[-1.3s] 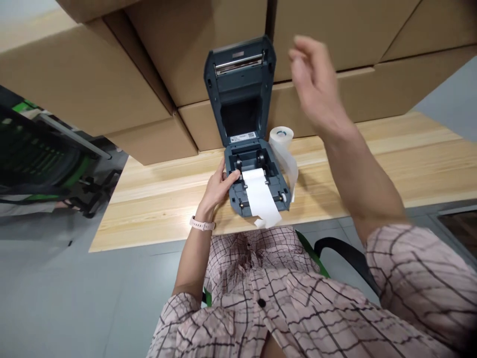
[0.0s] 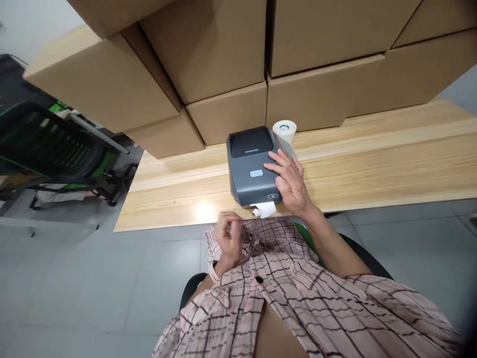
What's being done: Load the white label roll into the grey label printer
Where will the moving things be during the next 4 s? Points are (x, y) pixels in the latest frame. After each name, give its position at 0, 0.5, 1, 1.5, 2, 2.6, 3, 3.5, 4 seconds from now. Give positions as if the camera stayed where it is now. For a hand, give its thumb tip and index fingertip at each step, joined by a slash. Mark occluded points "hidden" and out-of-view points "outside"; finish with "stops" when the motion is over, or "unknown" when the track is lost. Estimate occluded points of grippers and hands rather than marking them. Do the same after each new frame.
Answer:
grey label printer: (253, 166) (253, 166) (250, 155) (246, 137) stops
large white label roll: (284, 133) (284, 133) (284, 133) (284, 133) (284, 133) (284, 133) (283, 132) (267, 136) (254, 158)
small white paper roll: (253, 167) (253, 167) (253, 167) (253, 167) (251, 166) (314, 151) stops
left hand: (241, 211)/(246, 213) (271, 208)/(272, 217) (217, 160)/(215, 156) (243, 161)/(233, 143) (242, 165)/(235, 142) (239, 165)/(235, 141) (239, 164)/(234, 143) (240, 165)/(237, 141) (238, 166)/(238, 141)
right hand: (276, 176)/(261, 165) (261, 181)/(254, 175) (268, 132)/(268, 74) (252, 108)/(246, 104) (248, 168)/(242, 165) (312, 155)/(308, 140) (289, 143)/(278, 126) (274, 155)/(262, 140) (255, 165)/(260, 154)

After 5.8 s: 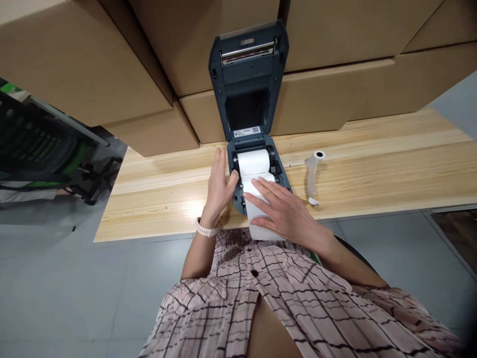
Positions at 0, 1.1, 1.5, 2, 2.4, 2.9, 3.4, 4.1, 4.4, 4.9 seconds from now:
grey label printer: (250, 141) (257, 171) (256, 169) (257, 171) (257, 171) (257, 171) (259, 171) (251, 142) stops
left hand: (237, 171)/(231, 145) (236, 225)/(243, 219) (245, 192)/(238, 171) (243, 211)/(230, 197) (270, 229)/(264, 234) (227, 205)/(227, 199) (242, 212)/(229, 187) (237, 161)/(226, 146) (242, 171)/(230, 151) (235, 174)/(234, 150)
right hand: (249, 221)/(244, 195) (282, 188)/(267, 171) (279, 186)/(287, 157) (279, 187)/(286, 157) (280, 186)/(287, 158) (260, 192)/(256, 186) (297, 201)/(288, 169) (252, 60)/(263, 7) (260, 87)/(266, 43) (250, 177)/(235, 148)

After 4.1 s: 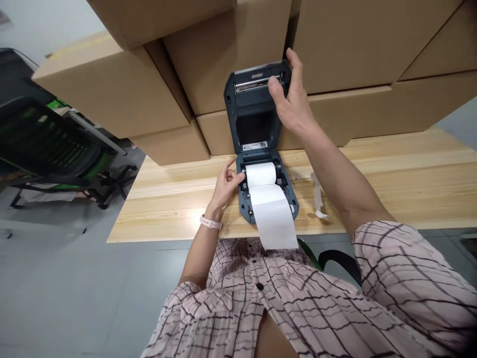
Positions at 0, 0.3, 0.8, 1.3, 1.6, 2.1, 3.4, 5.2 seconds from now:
grey label printer: (259, 155) (259, 154) (259, 154) (259, 154) (259, 154) (259, 154) (259, 154) (265, 181)
large white label roll: (261, 175) (261, 175) (261, 176) (304, 147) (294, 154) stops
small white paper roll: (323, 173) (323, 173) (323, 173) (323, 173) (323, 173) (342, 167) (262, 185) hidden
left hand: (245, 172)/(236, 158) (250, 181)/(239, 163) (243, 185)/(243, 162) (243, 185)/(242, 161) (244, 185)/(241, 162) (244, 185)/(243, 162) (251, 178)/(242, 162) (257, 199)/(238, 172)
right hand: (262, 89)/(271, 49) (268, 110)/(274, 76) (257, 187)/(243, 160) (300, 157)/(294, 122) (294, 159)/(288, 135) (334, 178)/(321, 172) (268, 216)/(257, 208) (277, 200)/(295, 167)

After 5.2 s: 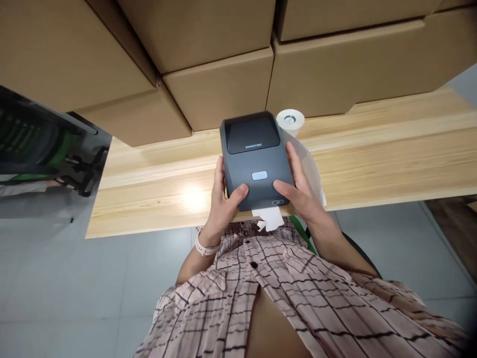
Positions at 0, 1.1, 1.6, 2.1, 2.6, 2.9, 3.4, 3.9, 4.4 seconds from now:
grey label printer: (255, 161) (254, 161) (259, 151) (249, 127) (246, 125) stops
large white label roll: (290, 125) (290, 125) (290, 125) (290, 125) (290, 125) (290, 125) (290, 125) (290, 125) (279, 114)
small white paper roll: hidden hidden hidden (254, 164) (252, 164) (263, 165) (330, 141) (316, 147) (316, 147)
left hand: (245, 183)/(223, 152) (258, 229)/(257, 213) (227, 199)/(223, 169) (242, 156)/(225, 129) (240, 160)/(224, 130) (233, 163)/(214, 128) stops
right hand: (269, 182)/(290, 141) (265, 190)/(255, 174) (310, 179)/(300, 143) (280, 101)/(263, 85) (244, 165)/(239, 167) (261, 172)/(240, 160) (328, 146)/(326, 128) (303, 135)/(294, 107) (288, 111)/(265, 97)

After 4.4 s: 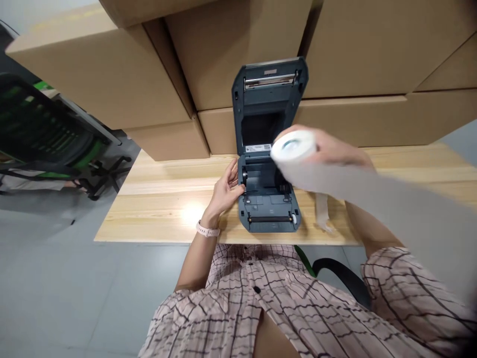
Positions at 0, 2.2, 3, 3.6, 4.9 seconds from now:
grey label printer: (264, 157) hidden (269, 187) (268, 190) (274, 180)
large white label roll: (295, 154) (264, 179) stops
left hand: (246, 186)/(236, 157) (271, 254)/(283, 248) (255, 211)/(233, 182) (278, 253)/(270, 265) (229, 204)/(237, 178)

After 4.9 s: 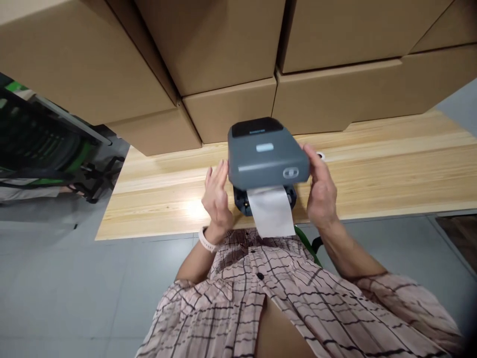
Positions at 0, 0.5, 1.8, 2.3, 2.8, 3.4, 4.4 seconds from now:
grey label printer: (265, 161) (253, 140) stops
large white label roll: (257, 162) (257, 162) (300, 140) (293, 144) stops
small white paper roll: (320, 157) (320, 157) (320, 157) (320, 157) (282, 176) (259, 174) (253, 175)
left hand: (221, 189)/(227, 162) (245, 169)/(230, 138) (244, 175)/(229, 139) (245, 174)/(233, 139) (243, 176)/(238, 141) (243, 176)/(244, 143) (243, 176)/(245, 144)
right hand: (313, 181)/(302, 144) (271, 42)/(280, 13) (295, 149)/(286, 116) (317, 160)/(307, 140) (291, 185)/(270, 173) (258, 185)/(248, 171) (266, 202)/(248, 191)

